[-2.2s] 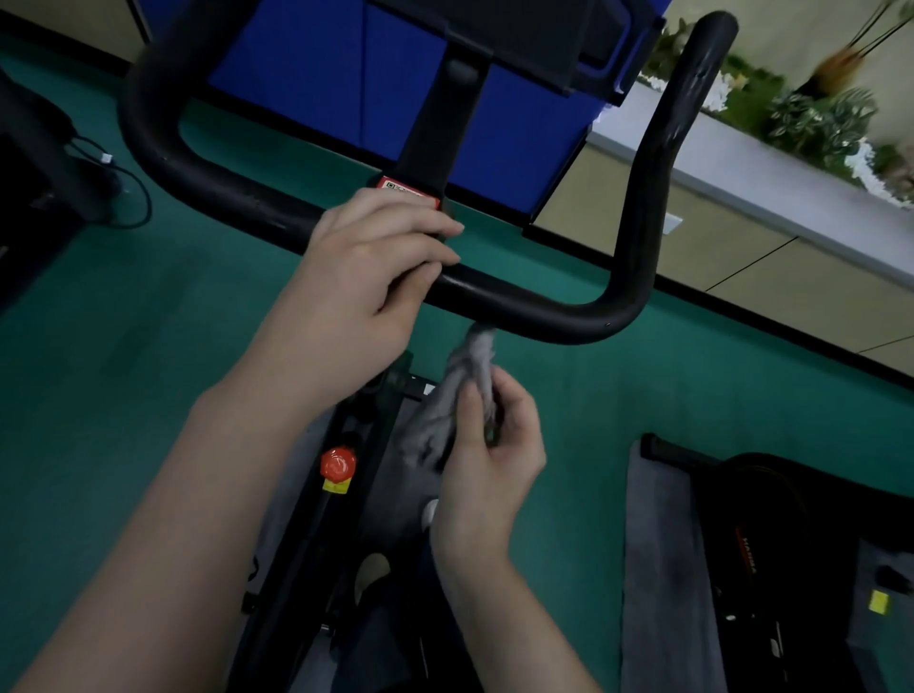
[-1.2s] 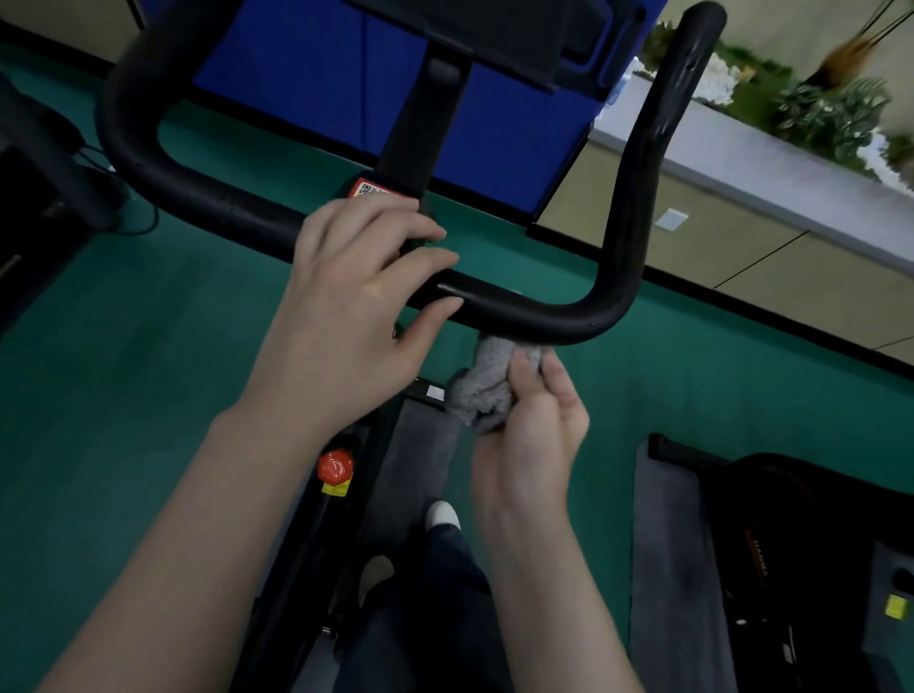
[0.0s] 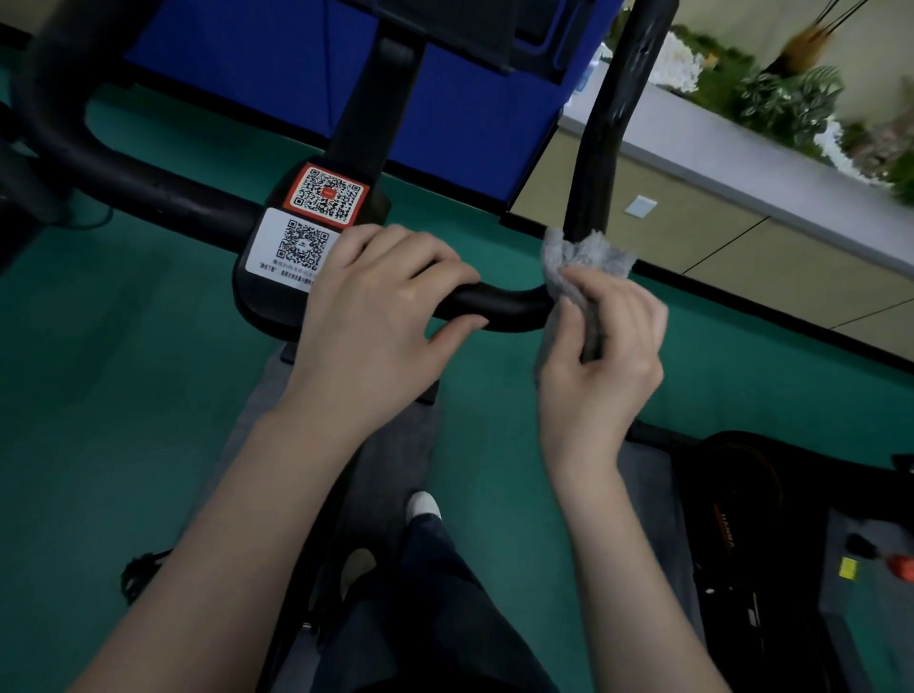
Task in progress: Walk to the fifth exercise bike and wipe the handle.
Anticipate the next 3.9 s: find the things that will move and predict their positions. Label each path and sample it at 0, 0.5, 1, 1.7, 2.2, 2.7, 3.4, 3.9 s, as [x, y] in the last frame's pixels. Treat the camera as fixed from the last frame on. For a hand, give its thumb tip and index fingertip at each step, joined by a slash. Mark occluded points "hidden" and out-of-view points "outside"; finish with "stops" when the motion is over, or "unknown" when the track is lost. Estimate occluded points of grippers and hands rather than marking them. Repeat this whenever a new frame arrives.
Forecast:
gray cleaning cloth: [574, 272] [496, 258] [550, 257] [616, 270] [604, 245] [555, 196] [537, 218] [617, 172]
left hand: [478, 306]/[468, 276] [479, 316]/[442, 270] [525, 299]/[487, 262] [546, 297]/[520, 277] [564, 297]/[542, 279] [568, 297]/[544, 282] [570, 299]/[543, 286] [601, 251]/[568, 230]
right hand: [574, 299]/[564, 278] [501, 253]/[479, 274] [566, 283]/[549, 262] [613, 282]/[627, 266] [602, 262]/[601, 239] [567, 198]/[550, 195] [552, 207]/[531, 218] [627, 193]/[629, 171]

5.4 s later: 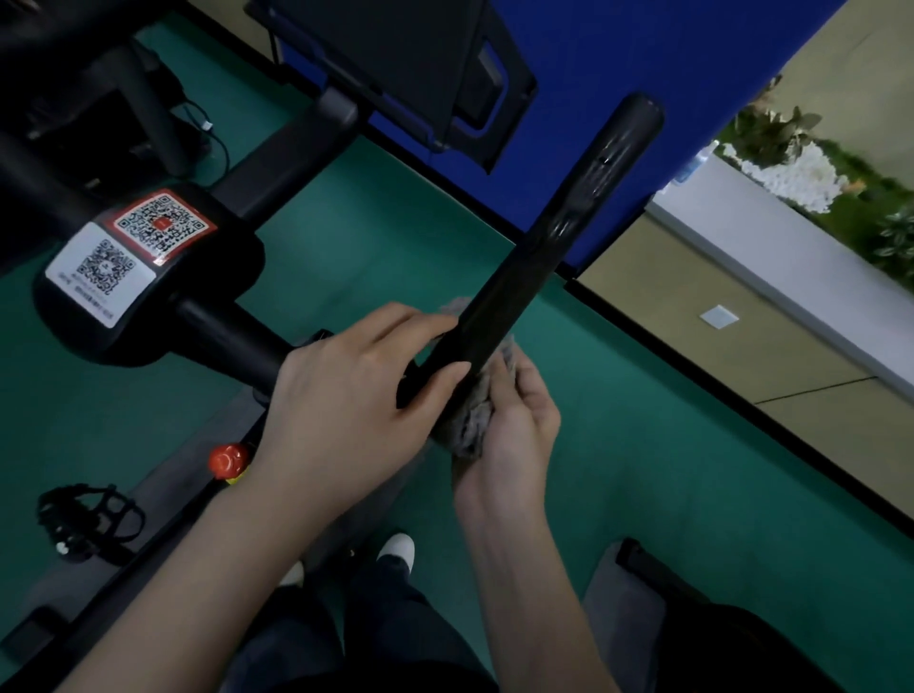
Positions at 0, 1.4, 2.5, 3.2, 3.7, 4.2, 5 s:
gray cleaning cloth: [476, 404] [453, 282] [513, 206] [573, 165] [624, 96] [630, 79] [657, 92]
left hand: [465, 360]/[461, 320] [481, 364]/[454, 326] [519, 327]/[489, 271] [541, 283]/[513, 254] [549, 261]/[529, 227] stops
right hand: [482, 356]/[468, 340] [438, 290]/[427, 292] [543, 218]/[519, 213] [588, 202]/[567, 188] [631, 138]/[622, 105] [650, 66]/[632, 52] [688, 95]/[672, 84]

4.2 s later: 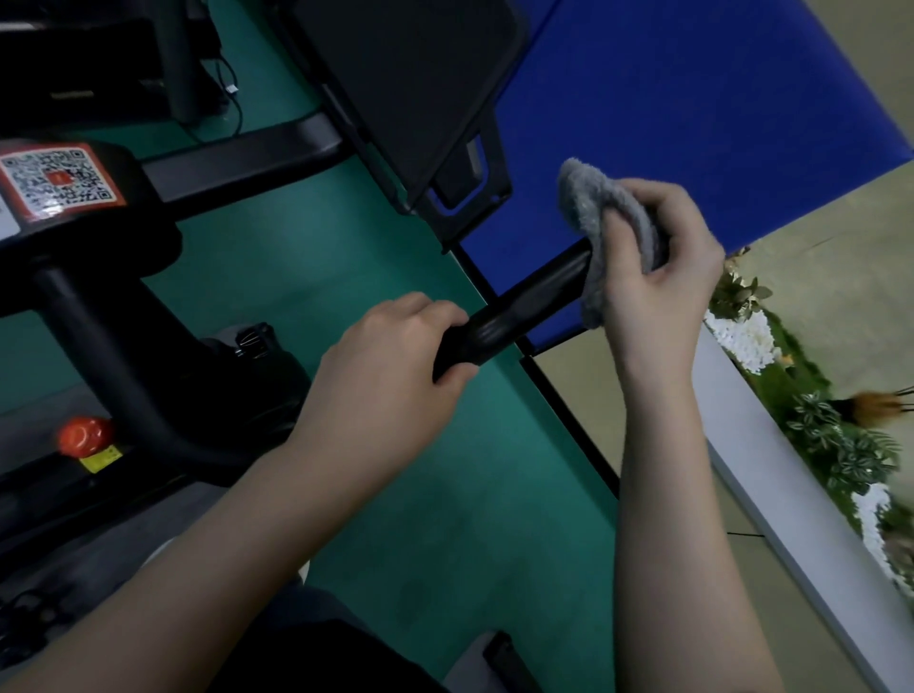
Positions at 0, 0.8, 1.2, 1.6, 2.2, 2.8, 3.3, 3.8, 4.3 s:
gray cleaning cloth: [596, 217] [621, 235] [524, 340] [491, 364] [531, 355] [498, 265] [466, 289] [529, 236] [498, 263]
left hand: [477, 355]/[471, 317] [478, 358]/[471, 314] [473, 364]/[468, 320] [444, 390]/[458, 322] [430, 404]/[439, 336] [432, 395]/[429, 345] [432, 379]/[432, 343] [454, 365]/[451, 329] [452, 368]/[447, 334]
right hand: [616, 213]/[603, 195] [645, 248]/[635, 233] [560, 321]/[544, 313] [524, 350]/[509, 347] [528, 361]/[535, 347] [503, 302]/[489, 292] [472, 317]/[458, 314] [558, 222]/[534, 232] [498, 260]/[497, 267]

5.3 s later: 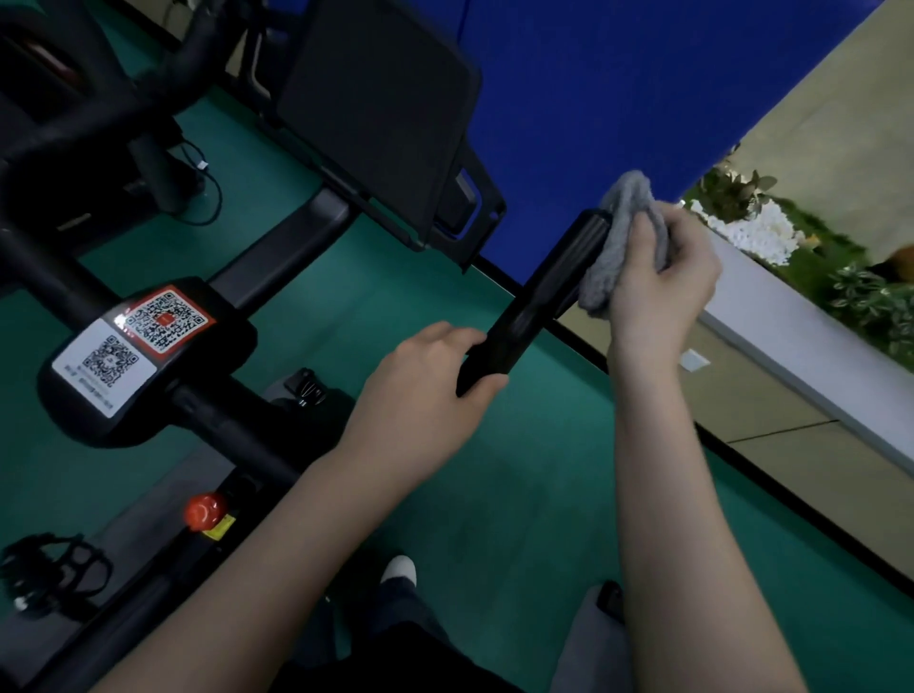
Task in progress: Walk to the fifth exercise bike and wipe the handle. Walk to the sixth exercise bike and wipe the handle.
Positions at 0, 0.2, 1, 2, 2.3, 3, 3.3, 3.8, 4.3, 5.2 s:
gray cleaning cloth: [621, 236] [550, 335] [611, 516] outside [862, 642] [772, 397] [770, 340] [774, 284] [671, 187] [531, 77]
left hand: [506, 369]/[492, 333] [500, 371]/[491, 335] [590, 465]/[591, 413] [653, 612]/[627, 548] [660, 548]/[638, 492] [578, 407]/[552, 395] [594, 384]/[565, 377] [613, 337]/[586, 333] [543, 267]/[516, 271] [483, 209]/[463, 224]
right hand: [643, 220]/[627, 213] [576, 312]/[567, 306] [630, 497]/[626, 488] outside [874, 630]/[877, 621] [776, 387]/[775, 380] [769, 331]/[771, 323] [769, 275]/[773, 267] [670, 177]/[664, 176] [525, 69]/[520, 68]

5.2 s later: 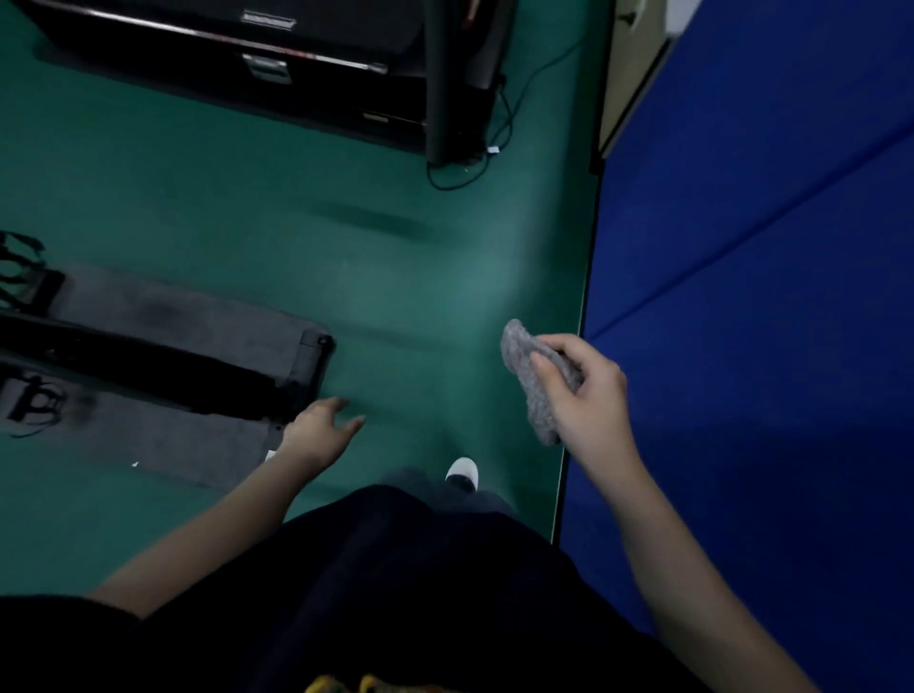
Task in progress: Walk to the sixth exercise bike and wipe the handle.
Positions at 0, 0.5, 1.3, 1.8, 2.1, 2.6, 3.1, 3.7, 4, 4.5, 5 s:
gray cleaning cloth: [531, 374] [511, 230] [332, 57] outside outside outside outside outside outside outside outside
left hand: [361, 418]/[343, 402] [376, 290]/[359, 283] [255, 178]/[237, 186] [240, 63]/[220, 81] [204, 47]/[183, 68] [74, 11]/[58, 37] outside/[7, 86] outside outside/[11, 102] outside/[27, 154] outside/[9, 78]
right hand: [536, 355]/[527, 345] [513, 207]/[507, 203] [326, 44]/[315, 35] outside outside outside outside outside outside outside outside

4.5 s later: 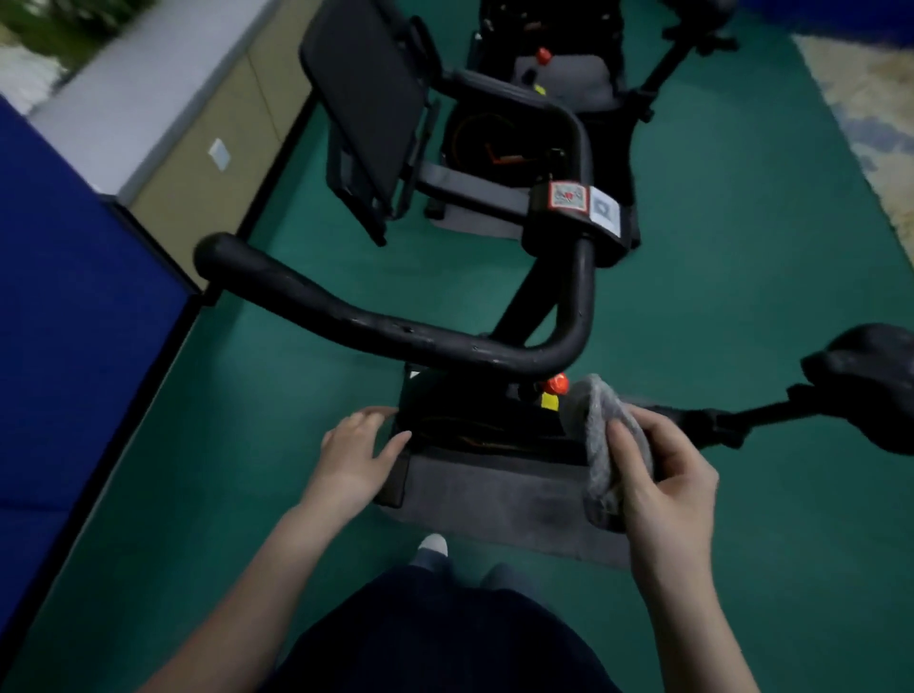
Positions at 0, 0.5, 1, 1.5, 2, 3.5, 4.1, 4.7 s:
gray cleaning cloth: [600, 440] [549, 290] [188, 218] [272, 261] [320, 293] [271, 357] [282, 368] [234, 234]
left hand: [405, 426]/[394, 404] [313, 375]/[285, 359] [234, 282]/[209, 260] [267, 299]/[212, 269] [282, 303]/[243, 281] [358, 339]/[339, 331] stops
right hand: [610, 423]/[603, 415] [548, 276]/[544, 263] [209, 211]/[179, 202] [274, 249]/[261, 252] [328, 286]/[307, 265] [291, 356]/[280, 350] [295, 364]/[282, 359] [218, 211]/[216, 240]

